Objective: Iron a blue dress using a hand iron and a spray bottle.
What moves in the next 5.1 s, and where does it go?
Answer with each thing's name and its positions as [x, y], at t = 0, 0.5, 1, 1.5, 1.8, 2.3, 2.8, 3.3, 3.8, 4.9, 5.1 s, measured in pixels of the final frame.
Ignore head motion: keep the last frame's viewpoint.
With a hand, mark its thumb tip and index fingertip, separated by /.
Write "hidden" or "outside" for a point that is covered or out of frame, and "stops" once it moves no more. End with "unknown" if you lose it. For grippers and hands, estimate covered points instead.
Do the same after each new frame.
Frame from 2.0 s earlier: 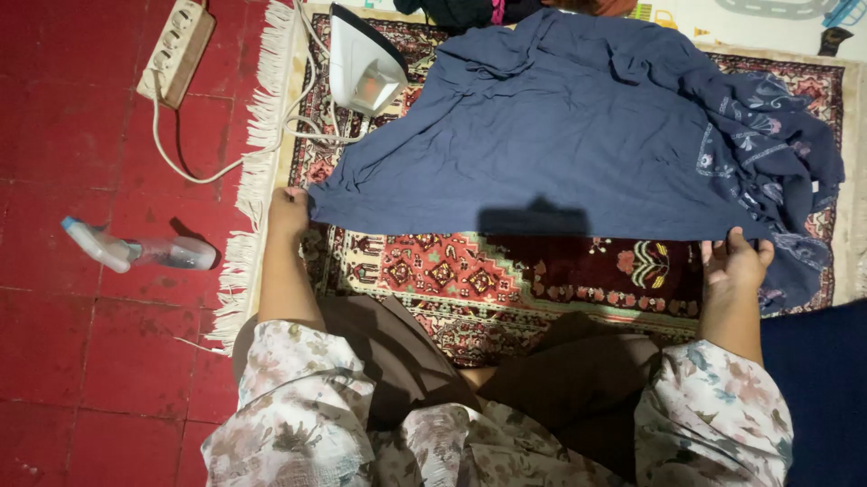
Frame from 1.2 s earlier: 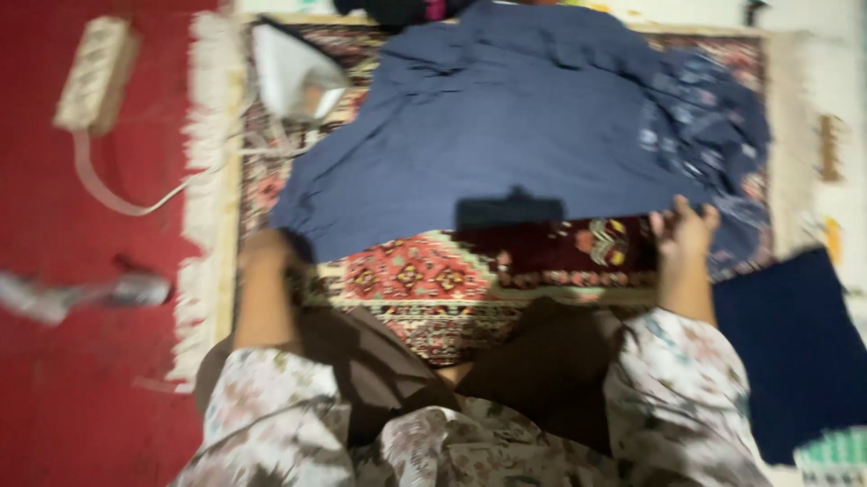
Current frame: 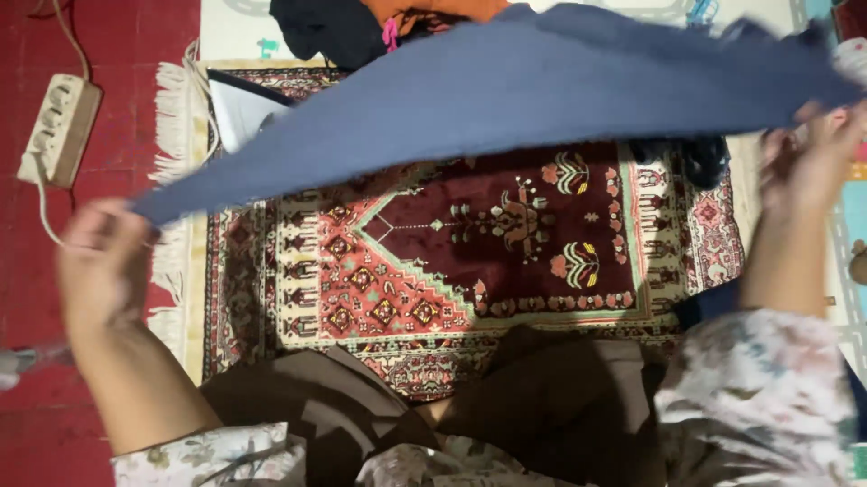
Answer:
blue embroidered dress: [522, 84] [504, 148] [491, 153] [490, 152] [491, 154] [484, 159] [491, 159] [490, 159] [498, 186] [493, 168] [492, 168]
left hand: [139, 223]/[131, 218] [266, 282]/[260, 287] [272, 275]/[264, 273] [269, 298]/[271, 289] [289, 291]/[280, 287] [269, 319]/[261, 300] [262, 269]/[264, 276] [270, 278]/[271, 276] [264, 337]/[268, 334] [285, 239]/[284, 241] [377, 282]/[369, 276]
right hand: [834, 110]/[834, 105] [647, 228]/[661, 222] [657, 230]/[668, 219] [657, 237]/[670, 219] [654, 234]/[661, 218] [661, 248]/[665, 230] [668, 238]/[674, 236] [658, 237]/[665, 241] [666, 265]/[665, 265] [438, 303]/[426, 290] [440, 292]/[435, 286]

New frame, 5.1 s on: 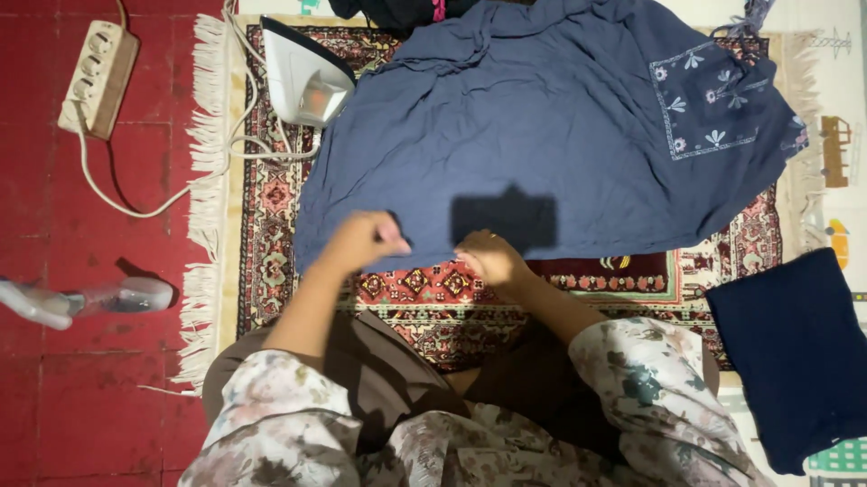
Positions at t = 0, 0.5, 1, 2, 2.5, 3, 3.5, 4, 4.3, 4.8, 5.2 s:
blue embroidered dress: [528, 135] [538, 138] [537, 138] [536, 139] [535, 140] [539, 140] [544, 141] [536, 158] [549, 164] [548, 163] [556, 158]
left hand: [401, 243]/[392, 236] [401, 243]/[397, 234] [402, 233]/[392, 238] [406, 250]/[396, 247] [399, 210]/[394, 208] [355, 209]/[326, 202] [287, 218]/[274, 224] [315, 255]/[304, 258] [312, 244]/[303, 252] [295, 275]/[283, 286] [334, 222]/[296, 201]
right hand: [461, 258]/[456, 252] [461, 250]/[462, 241] [462, 250]/[466, 247] [450, 278]/[456, 273] [458, 287]/[450, 278] [456, 284]/[436, 263] [461, 294]/[430, 281] [668, 224]/[669, 227] [690, 238]/[690, 249] [716, 263]/[714, 264] [679, 241]/[732, 234]

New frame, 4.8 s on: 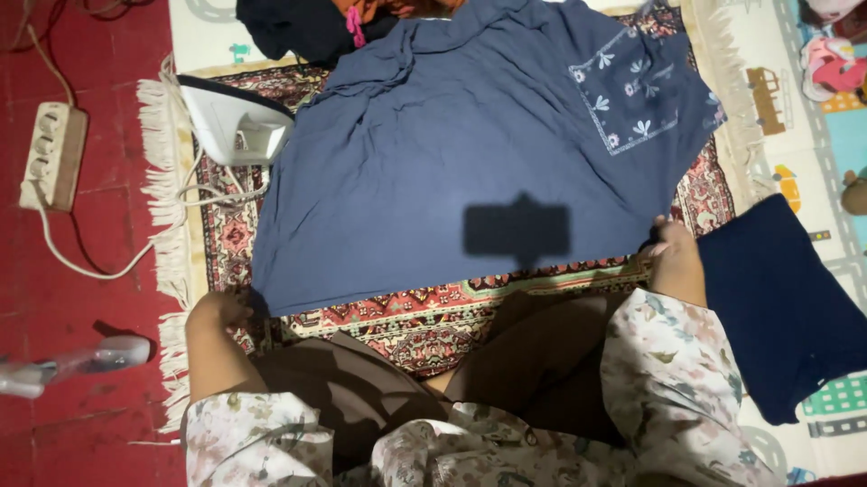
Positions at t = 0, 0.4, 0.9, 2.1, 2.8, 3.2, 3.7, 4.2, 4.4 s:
clear spray bottle with blue nozzle: [65, 365] [65, 365] [65, 365] [206, 267] [348, 283] [293, 293] [365, 304] [442, 270] [441, 276]
left hand: [254, 311]/[245, 324] [272, 253]/[231, 240] [222, 224]/[197, 213] [219, 251]/[160, 227] [361, 255]/[358, 245] [289, 251]/[283, 242] [388, 288]/[391, 275] [467, 254]/[461, 244] [468, 266]/[468, 250]
right hand: [656, 216]/[657, 217] [614, 203]/[658, 185] [517, 221]/[532, 185] [530, 203]/[546, 178] [538, 199]/[553, 184] [559, 196]/[575, 185] [579, 204]/[606, 195] stops

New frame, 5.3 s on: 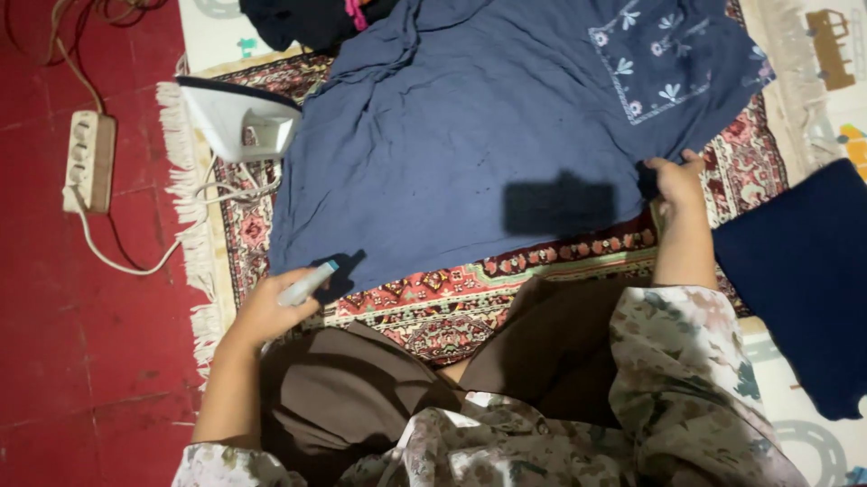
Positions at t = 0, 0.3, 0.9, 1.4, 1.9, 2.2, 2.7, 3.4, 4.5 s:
clear spray bottle with blue nozzle: [287, 300] [239, 313] [303, 250] [456, 191] [428, 190] [351, 226] [387, 249] [399, 280] [194, 294]
left hand: [312, 302]/[317, 279] [263, 314]/[263, 289] [335, 233]/[334, 211] [465, 170]/[458, 158] [425, 155]/[416, 153] [349, 187]/[343, 184] [397, 235]/[398, 216] [419, 279]/[420, 262] [203, 269]/[180, 256]
right hand: [647, 161]/[687, 150] [648, 161]/[685, 151] [651, 160]/[685, 147] [646, 163]/[680, 150] [647, 165]/[680, 151] [651, 164]/[677, 151] [656, 158]/[676, 150] [654, 157]/[672, 150] [660, 152]/[660, 147]

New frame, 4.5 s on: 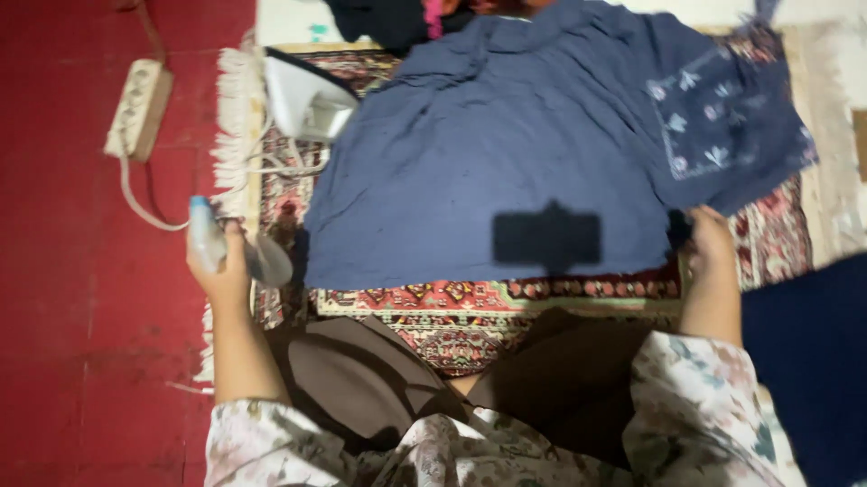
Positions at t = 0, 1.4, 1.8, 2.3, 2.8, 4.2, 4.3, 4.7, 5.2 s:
blue embroidered dress: [542, 149] [510, 152] [523, 147] [571, 153] [582, 158] [572, 175] [578, 173] [576, 172] [585, 176]
clear spray bottle with blue nozzle: [236, 249] [158, 262] stops
white corded iron: [309, 99] [309, 99] [309, 99] [309, 99] [303, 114] [338, 110] [374, 137] [450, 268] [526, 251]
left hand: [241, 228]/[222, 211] [156, 236]/[123, 266] [188, 246]/[140, 281] [307, 161]/[259, 153] [314, 114]/[290, 109] [343, 125]/[310, 114] [385, 150]/[351, 134] [482, 282]/[458, 260] [572, 259]/[551, 239]
right hand: [686, 206]/[686, 202] [702, 230]/[692, 229] [684, 241]/[689, 246] [710, 254]/[721, 256] [697, 271]/[708, 265] [699, 275]/[705, 271] [700, 277]/[704, 271] [700, 276]/[705, 271] [711, 262]/[721, 263]

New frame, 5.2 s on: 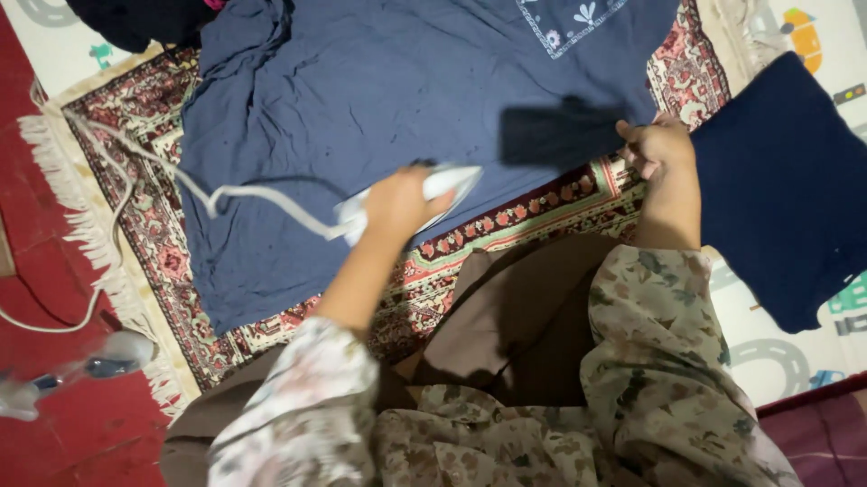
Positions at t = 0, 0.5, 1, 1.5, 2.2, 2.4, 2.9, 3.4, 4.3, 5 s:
blue embroidered dress: [406, 106] [410, 89] [401, 101] [395, 93] [395, 91] [393, 90] [402, 89] [404, 85] [408, 96] [402, 101]
white corded iron: [406, 203] [354, 240] [320, 263] [496, 162] [494, 172] [527, 151] [510, 168] [477, 176] [338, 263] [394, 232]
left hand: [452, 194]/[429, 177] [392, 249]/[376, 224] [358, 263]/[329, 253] [554, 161]/[527, 149] [551, 178]/[517, 167] [592, 153]/[563, 139] [568, 176]/[547, 155] [530, 182]/[495, 170] [380, 269]/[346, 262] [438, 232]/[406, 226]
right hand: [617, 123]/[628, 119] [628, 125]/[639, 121] [614, 128]/[633, 122] [604, 134]/[612, 122] [608, 137]/[617, 127] [610, 134]/[616, 130] [609, 135]/[617, 131] [601, 122]/[630, 112] [605, 129]/[615, 107] [592, 137]/[605, 115]

